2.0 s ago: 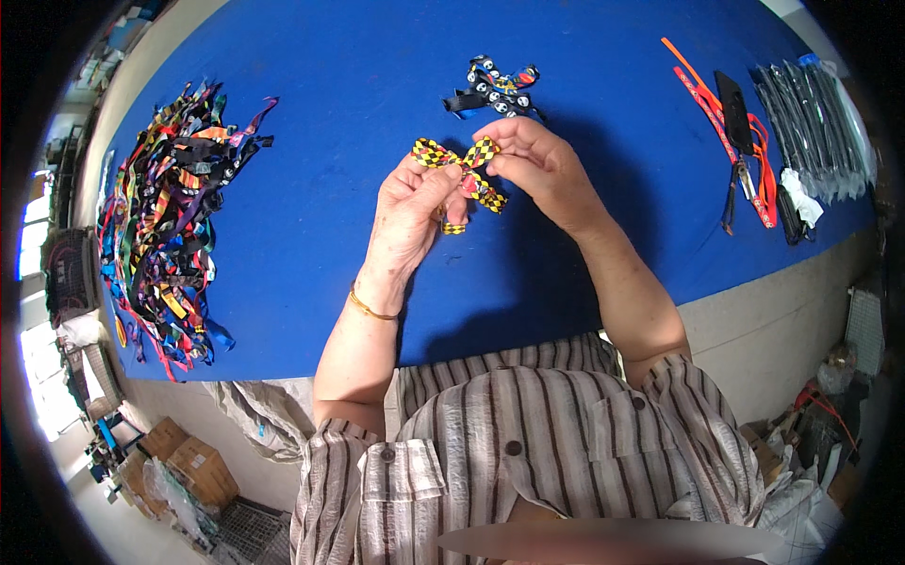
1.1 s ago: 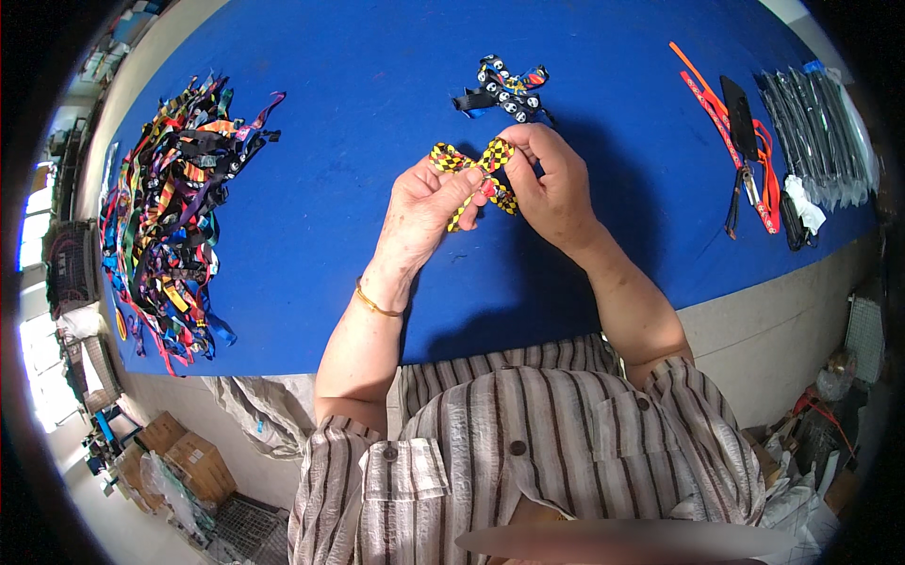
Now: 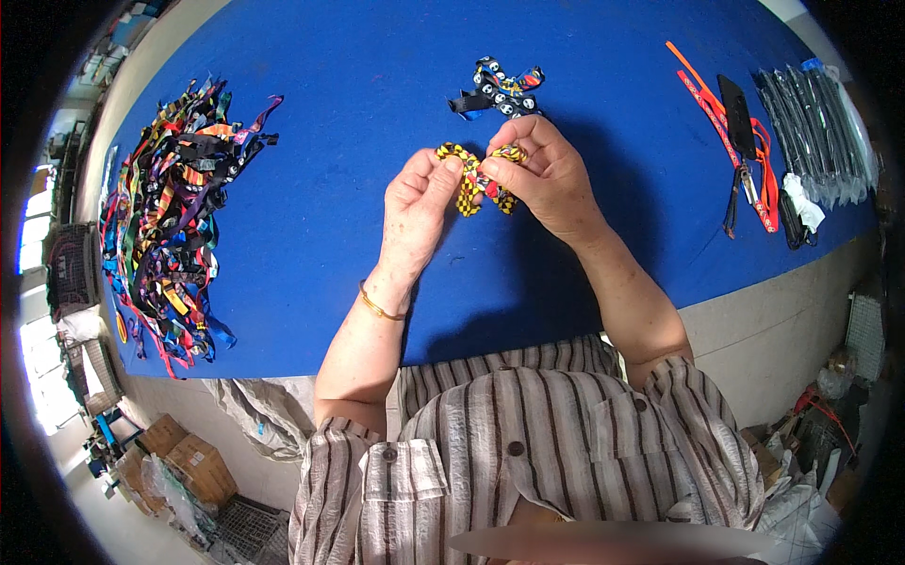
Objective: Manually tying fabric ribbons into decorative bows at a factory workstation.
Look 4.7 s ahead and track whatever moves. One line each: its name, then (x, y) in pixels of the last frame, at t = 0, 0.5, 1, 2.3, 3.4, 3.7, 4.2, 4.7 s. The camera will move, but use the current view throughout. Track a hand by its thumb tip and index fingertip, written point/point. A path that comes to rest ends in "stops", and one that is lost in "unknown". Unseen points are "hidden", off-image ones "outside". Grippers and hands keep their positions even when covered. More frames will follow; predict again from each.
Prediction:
left hand: (453, 159)/(465, 162) (467, 167)/(467, 152) (471, 178)/(477, 167) (455, 180)/(447, 170) (479, 214)/(484, 186) (466, 193)/(474, 175) outside (337, 531)/outside
right hand: (489, 169)/(495, 143) (492, 165)/(483, 137) (491, 170)/(483, 154) (488, 177)/(492, 157) (514, 141)/(522, 140) (553, 114)/(555, 113) (582, 95)/(577, 102) (578, 99)/(576, 105)

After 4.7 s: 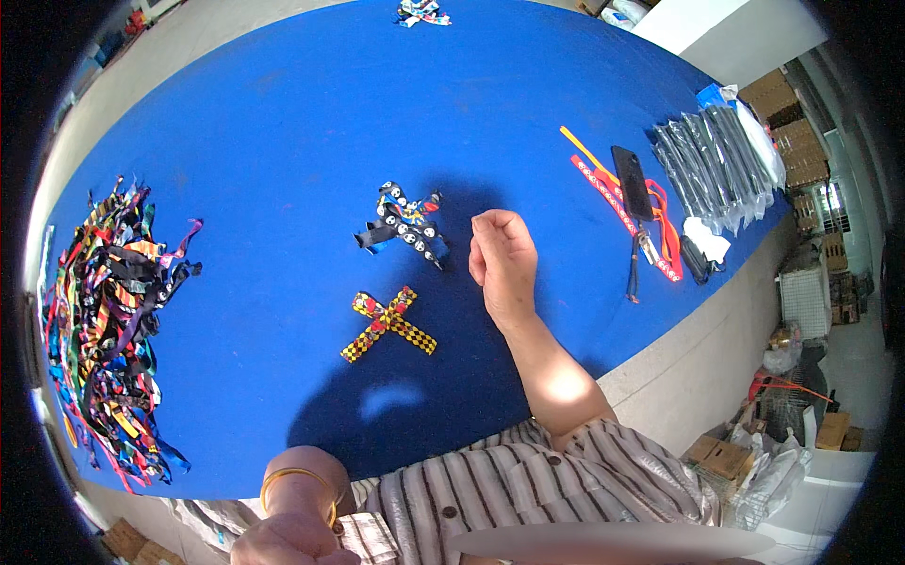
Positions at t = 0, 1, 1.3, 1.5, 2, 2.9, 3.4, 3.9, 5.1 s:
yellow and black checkered ribbon bow: (386, 321) (386, 321) (386, 321) (384, 325) (399, 254) (404, 241) (407, 239) stops
left hand: outside outside (179, 540)/(121, 500) (171, 358)/(123, 296) (307, 249)/(302, 243) (332, 254)/(333, 247) (336, 255)/(336, 250) (337, 257)/(339, 250) (402, 230)/(385, 213)
right hand: (478, 218)/(477, 222) (427, 269)/(431, 258) (406, 306)/(405, 291) (399, 310)/(399, 299) (418, 241)/(424, 232) (424, 230)/(420, 209) (427, 227)/(414, 193) (430, 225)/(418, 206) (422, 227)/(416, 211)

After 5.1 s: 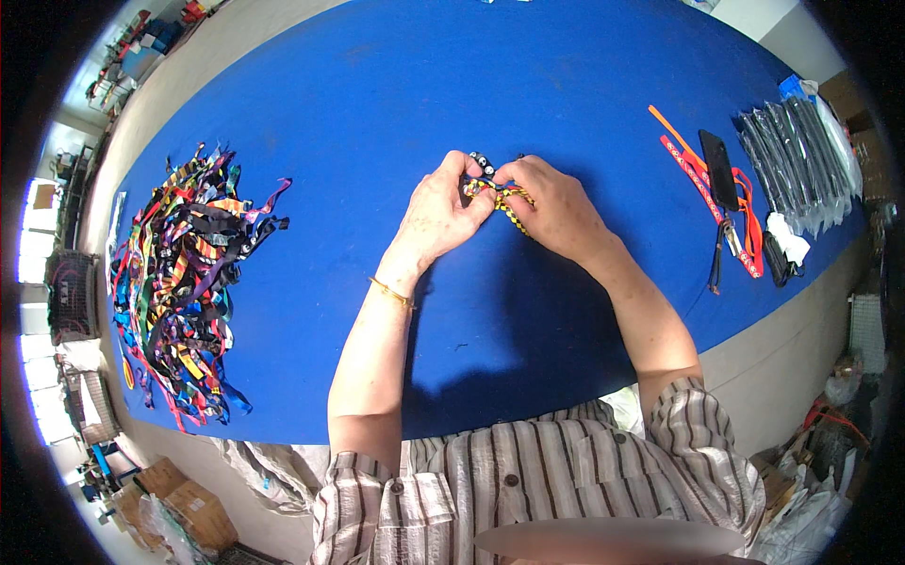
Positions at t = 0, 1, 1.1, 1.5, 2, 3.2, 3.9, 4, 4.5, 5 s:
yellow and black checkered ribbon bow: (498, 195) (495, 216) (498, 224) (497, 185) (500, 184) (542, 155) (598, 170) (594, 172) (554, 92) (541, 77)
bunch of black and blue patterned bows: (486, 174) (492, 183) (492, 177) (495, 187) (500, 179) (535, 154) (592, 166) (588, 169) (542, 92) (528, 71)
left hand: (491, 195)/(474, 178) (483, 207)/(478, 196) (486, 212)/(483, 203) (482, 173)/(468, 165) (466, 186)/(457, 157) (439, 170)/(444, 166) (440, 149)/(441, 150) (457, 153)/(460, 154) (531, 214)/(532, 209) (539, 223)/(538, 214)
right hand: (511, 193)/(506, 177) (511, 213)/(508, 193) (508, 220)/(506, 200) (515, 179)/(513, 161) (520, 175)/(519, 166) (558, 153)/(557, 141) (612, 162)/(613, 151) (611, 165)/(612, 156) (572, 87)/(570, 79) (554, 71)/(552, 63)

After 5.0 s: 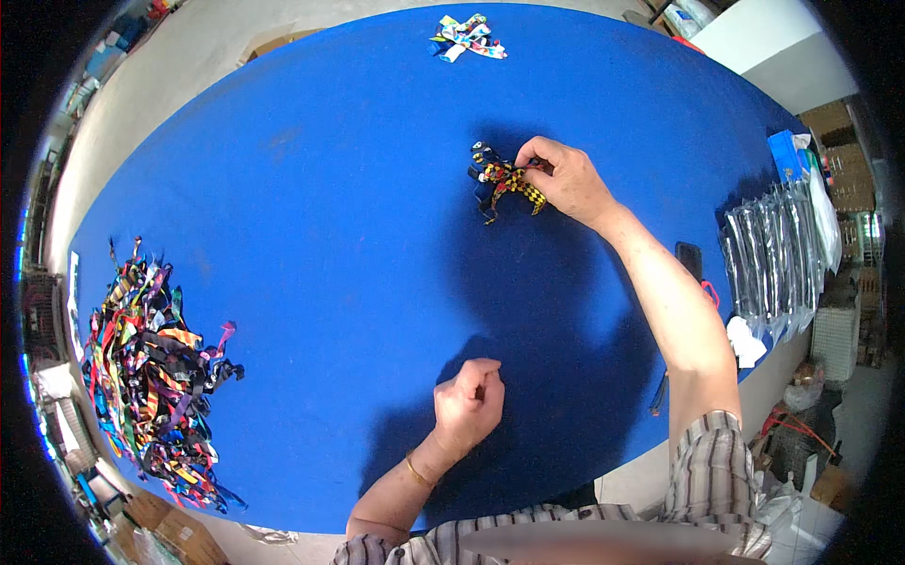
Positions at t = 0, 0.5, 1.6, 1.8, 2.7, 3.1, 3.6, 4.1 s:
yellow and black checkered ribbon bow: (511, 179) (492, 122) (481, 61) (481, 59) (471, 53) stops
bunch of black and blue patterned bows: (496, 174) (479, 117) (469, 58) (469, 56) (463, 47) stops
left hand: (494, 369)/(494, 363) (511, 215)/(509, 210) (534, 240)/(532, 224) (535, 243)/(533, 227) (501, 223)/(505, 217) (485, 210)/(490, 205) (475, 183)/(480, 190) (453, 301)/(454, 308)
right hand: (528, 172)/(526, 162) (512, 116)/(509, 106) (502, 54)/(493, 41) (503, 58)/(494, 36) (522, 270)/(517, 240) (463, 409)/(459, 385) (456, 395)/(453, 372) (449, 369)/(447, 354)

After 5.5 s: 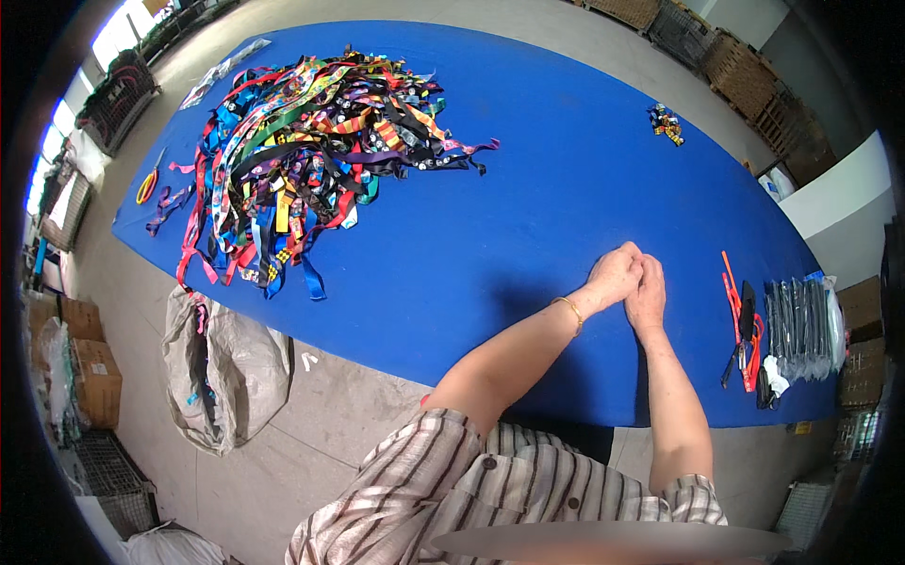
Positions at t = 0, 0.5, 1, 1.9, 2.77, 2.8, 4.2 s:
left hand: (635, 261)/(635, 259) (638, 271)/(635, 271) (624, 264)/(624, 266) (617, 265)/(617, 268) (606, 272)/(605, 275) (607, 273)/(605, 276) (616, 281)/(614, 277)
right hand: (632, 267)/(636, 259) (631, 272)/(637, 263) (622, 265)/(626, 254) (616, 268)/(621, 258) (605, 278)/(612, 257) stops

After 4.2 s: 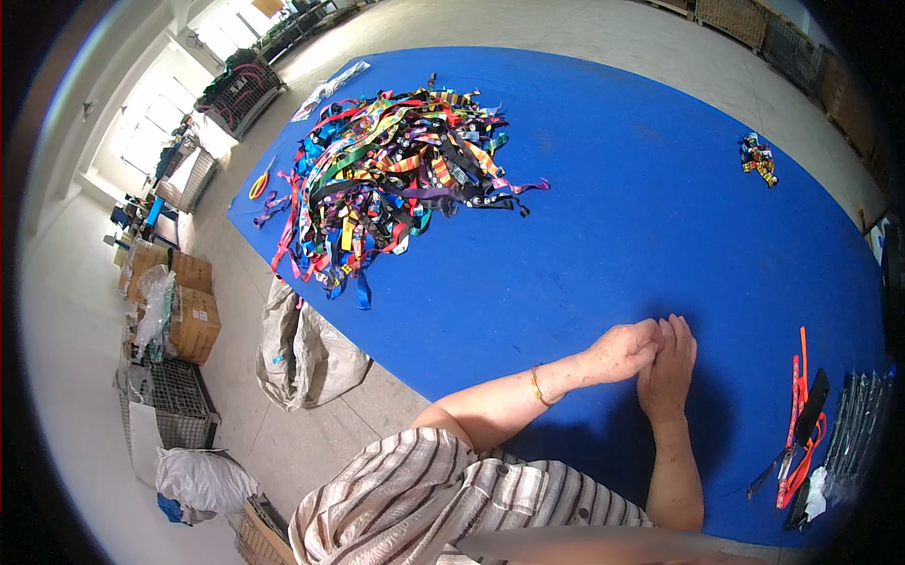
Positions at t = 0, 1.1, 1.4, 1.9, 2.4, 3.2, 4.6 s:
left hand: (654, 346)/(656, 340) (655, 346)/(657, 343) (654, 346)/(656, 342) (659, 346)/(661, 341) (662, 366)/(659, 346) (662, 366)/(657, 351) (658, 374)/(657, 350)
right hand: (651, 346)/(667, 322) (650, 347)/(667, 323) (650, 346)/(668, 322) (658, 359)/(659, 366) (684, 346)/(678, 356) stops

